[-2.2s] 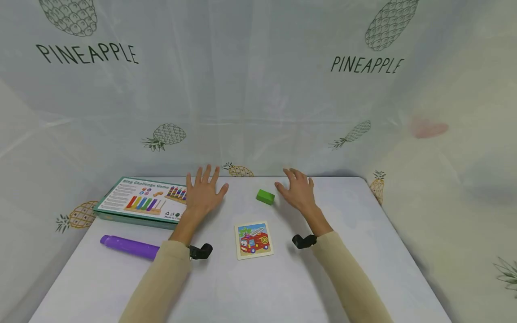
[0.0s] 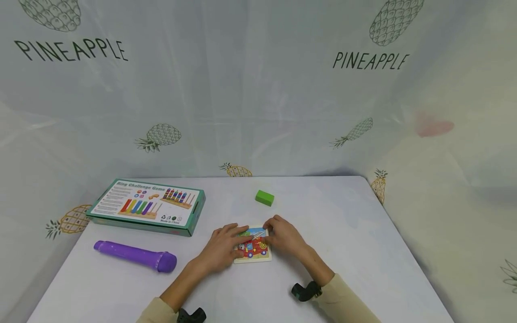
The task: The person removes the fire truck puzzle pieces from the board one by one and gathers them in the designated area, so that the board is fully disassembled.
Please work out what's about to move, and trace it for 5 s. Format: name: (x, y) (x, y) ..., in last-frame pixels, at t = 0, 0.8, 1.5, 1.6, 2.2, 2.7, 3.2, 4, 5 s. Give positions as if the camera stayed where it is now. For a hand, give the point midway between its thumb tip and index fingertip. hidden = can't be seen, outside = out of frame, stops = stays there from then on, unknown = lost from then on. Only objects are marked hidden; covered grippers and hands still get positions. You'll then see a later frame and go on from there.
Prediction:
blue puzzle piece with ladder and red tab: (262, 233) (262, 233) (262, 233) (262, 233) (262, 233) (262, 233) (262, 231) (261, 232) (294, 223)
right hand: (263, 238) (264, 238) (265, 239) (265, 238) (264, 238) (264, 237) (263, 234) (263, 231) (300, 220)

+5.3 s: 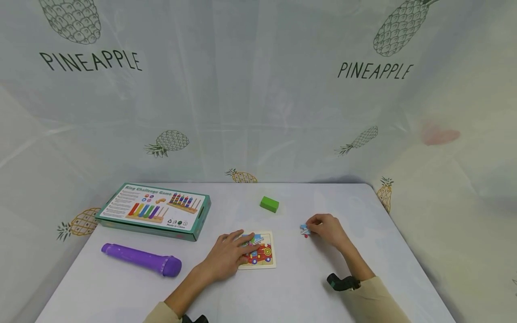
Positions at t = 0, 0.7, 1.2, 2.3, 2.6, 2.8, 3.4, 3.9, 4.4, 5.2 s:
right hand: (310, 228) (312, 229) (313, 229) (285, 232) (269, 240) (265, 243) (262, 244) stops

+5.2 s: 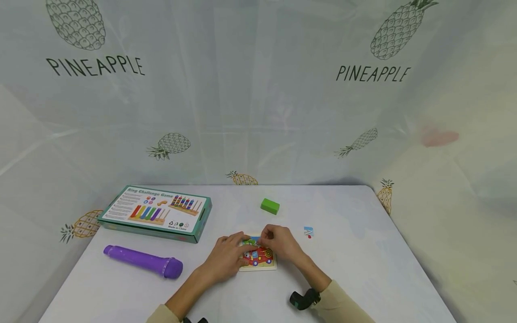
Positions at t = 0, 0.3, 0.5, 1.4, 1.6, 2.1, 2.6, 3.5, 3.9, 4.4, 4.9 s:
blue puzzle piece with ladder and green tab: (254, 240) (255, 239) (255, 239) (284, 231) (290, 229) (294, 229) (296, 232) stops
right hand: (261, 244) (259, 241) (258, 242) (288, 229) (294, 228) (297, 227) stops

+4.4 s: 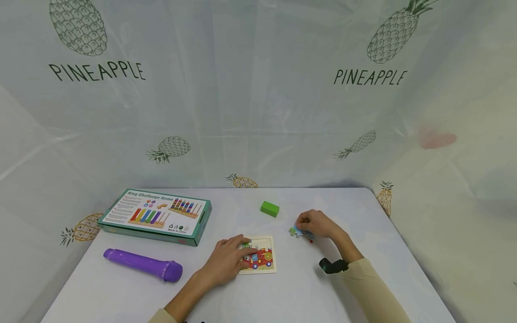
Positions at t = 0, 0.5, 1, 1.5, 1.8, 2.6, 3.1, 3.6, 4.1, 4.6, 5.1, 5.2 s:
right hand: (300, 231) (300, 232) (300, 234) (299, 234) (299, 235) (284, 234) (263, 246) (254, 251) stops

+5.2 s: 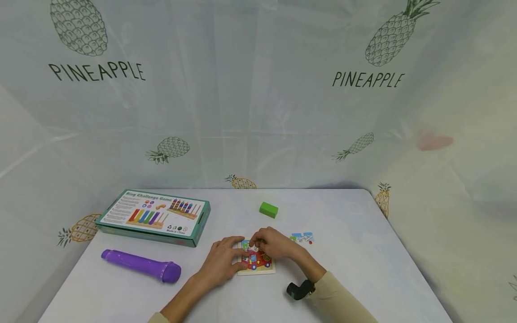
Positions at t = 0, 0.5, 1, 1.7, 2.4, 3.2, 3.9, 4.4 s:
blue puzzle piece with green tree: (245, 243) (246, 244) (246, 244) (258, 239) (277, 239) (285, 240) stops
right hand: (255, 249) (252, 244) (250, 246) (261, 236) (281, 237) (286, 237) stops

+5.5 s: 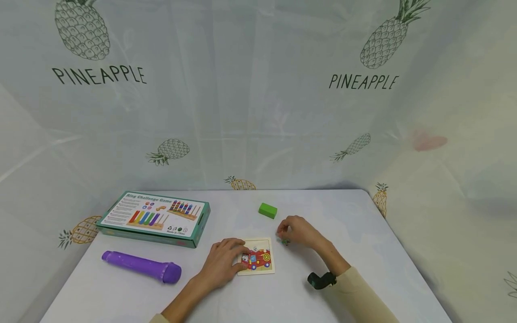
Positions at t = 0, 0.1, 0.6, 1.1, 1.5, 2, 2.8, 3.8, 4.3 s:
red and yellow puzzle piece: (265, 257) (265, 257) (265, 257) (265, 257) (264, 255) (264, 254) (264, 255) (290, 244) (309, 248)
left hand: (250, 263) (250, 264) (254, 267) stops
right hand: (280, 238) (276, 243) (269, 259) (269, 260) (268, 259) (269, 257) (268, 256) (294, 243) (315, 246)

